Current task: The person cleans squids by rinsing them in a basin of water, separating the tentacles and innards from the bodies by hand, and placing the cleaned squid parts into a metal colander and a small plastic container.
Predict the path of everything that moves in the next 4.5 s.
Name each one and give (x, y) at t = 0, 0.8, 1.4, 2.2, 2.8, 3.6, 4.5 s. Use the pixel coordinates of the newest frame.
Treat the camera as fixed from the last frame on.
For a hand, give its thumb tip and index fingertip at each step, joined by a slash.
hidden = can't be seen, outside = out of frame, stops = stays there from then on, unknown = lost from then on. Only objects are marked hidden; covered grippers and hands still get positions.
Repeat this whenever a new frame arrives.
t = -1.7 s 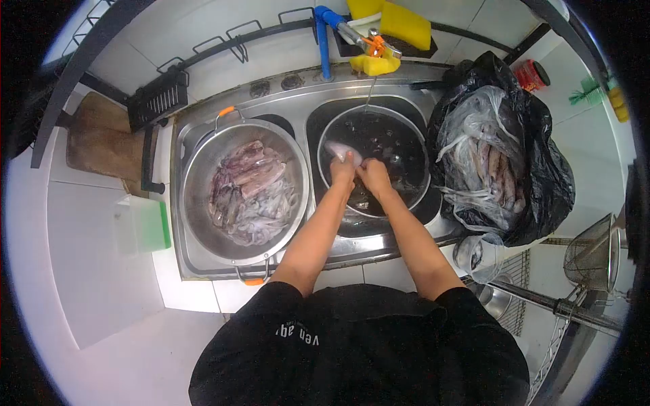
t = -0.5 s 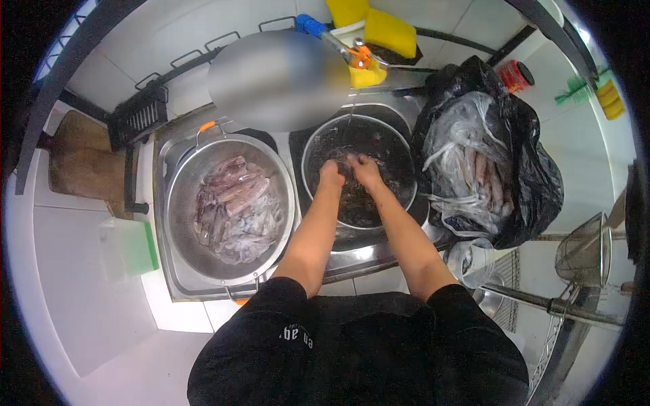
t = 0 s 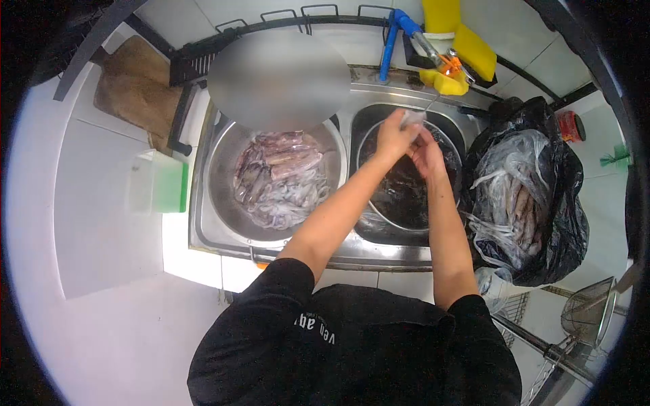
small pale pink squid body: (412, 120) (252, 149) stops
left hand: (418, 127)/(407, 116) (377, 142)/(375, 140) (394, 148)/(393, 152) (387, 131)/(397, 135) (381, 130)/(388, 134) (369, 130)/(379, 134) (373, 126)/(381, 133)
right hand: (421, 131)/(412, 125) (411, 172)/(411, 164) (419, 179)/(421, 173) (424, 176)/(430, 166) (414, 172)/(410, 162) (406, 181)/(400, 177) (405, 186)/(399, 178)

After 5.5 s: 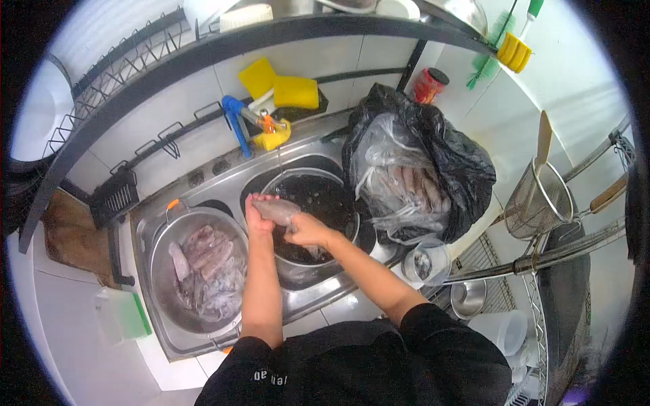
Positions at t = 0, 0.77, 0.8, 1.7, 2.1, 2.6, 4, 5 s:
large pinkish squid body: (276, 211) (270, 211) (271, 210) (269, 211) (272, 214) (280, 215) (285, 215) (294, 225)
squid head with tentacles: (311, 247) hidden hidden (292, 247) (298, 247) (303, 246) (319, 246) (340, 226)
grey squid innards: hidden hidden hidden hidden hidden hidden (298, 228) (318, 207)
left hand: (250, 193)/(258, 198) (242, 186)/(249, 192) (242, 186)/(250, 192) (248, 188)/(252, 193) (254, 192)/(259, 197) (271, 202)/(273, 203) (270, 199)/(276, 200) (286, 208)/(284, 211)
right hand: (292, 237)/(288, 230) (270, 241)/(264, 206) (268, 241)/(265, 205) (261, 233)/(259, 227) (267, 231)/(266, 228) (276, 232)/(276, 231) (305, 231)/(297, 228) (337, 199)/(326, 198)

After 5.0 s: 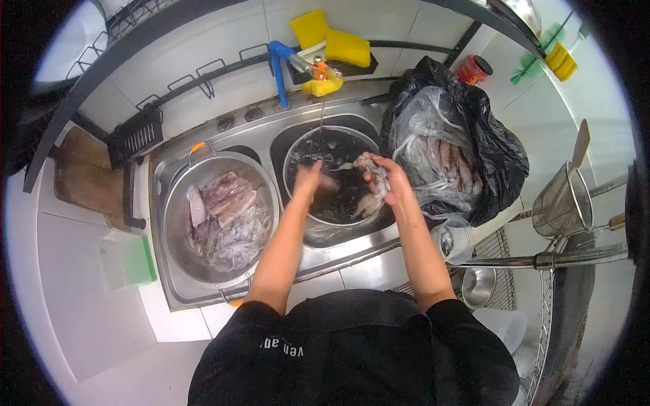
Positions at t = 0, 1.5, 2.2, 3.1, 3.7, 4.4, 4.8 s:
squid head with tentacles: (375, 187) (452, 218) (463, 217) (462, 221) (460, 212) (457, 198) (438, 158)
grey squid innards: (355, 164) (447, 228) (458, 220) (454, 226) (448, 220) (453, 218) (445, 241)
left hand: (320, 161)/(316, 165) (466, 228)/(461, 221) (480, 224)/(473, 218) (481, 232)/(477, 222) (473, 219)/(470, 212) (473, 207)/(469, 199) (450, 153)/(445, 151)
right hand: (377, 159)/(365, 156) (470, 252)/(464, 244) (477, 236)/(476, 232) (478, 233)/(475, 232) (470, 236)/(468, 232) (471, 234)/(465, 236) (469, 245)/(465, 240)

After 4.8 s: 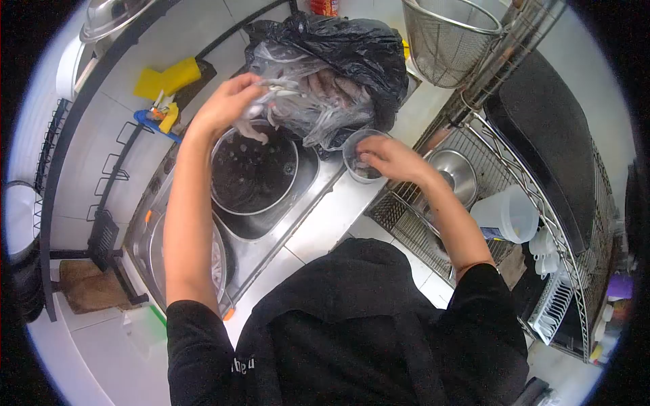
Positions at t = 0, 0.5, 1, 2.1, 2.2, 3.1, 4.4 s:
squid head with tentacles: (258, 105) (246, 174) (241, 165) (192, 149) (194, 149) (220, 158) (189, 255)
left hand: (262, 93)/(265, 93) (239, 167)/(241, 162) (226, 153)/(230, 156) (168, 146)/(179, 141) (166, 147)/(178, 144) (193, 155)/(209, 149) (183, 247)/(192, 250)
right hand: (366, 153)/(363, 150) (259, 158)/(257, 153) (232, 165)/(237, 163) (215, 153)/(220, 161) (225, 156)/(229, 163) (223, 140)/(226, 147) (268, 185)/(265, 182)

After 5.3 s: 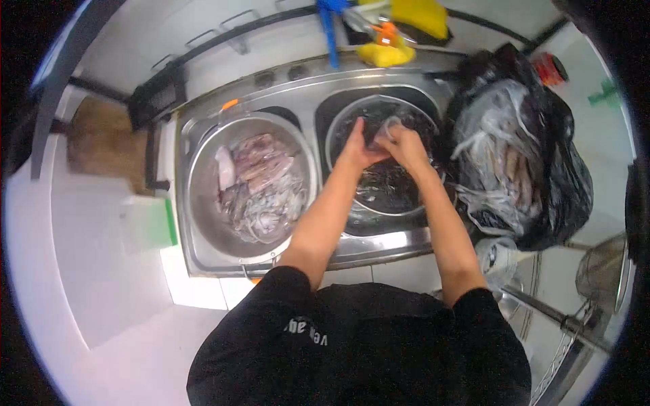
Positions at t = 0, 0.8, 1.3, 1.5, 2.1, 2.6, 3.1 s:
large pinkish squid body: (387, 132) (368, 133) (364, 127) (358, 114) (370, 122) (381, 130) (329, 130)
thin translucent squid quill: hidden hidden (389, 176) (376, 215) hidden hidden hidden
left hand: (365, 128)/(377, 136) (343, 118)/(345, 120) (331, 107)/(340, 107) (324, 97)/(338, 91) (349, 148)/(352, 152) (371, 118)/(366, 111) (313, 114)/(302, 109)
right hand: (382, 141)/(384, 137) (378, 151)/(377, 144) (403, 190)/(402, 193) (387, 234)/(389, 229) (387, 149)/(389, 153) (398, 148)/(396, 148) (388, 239)/(386, 234)

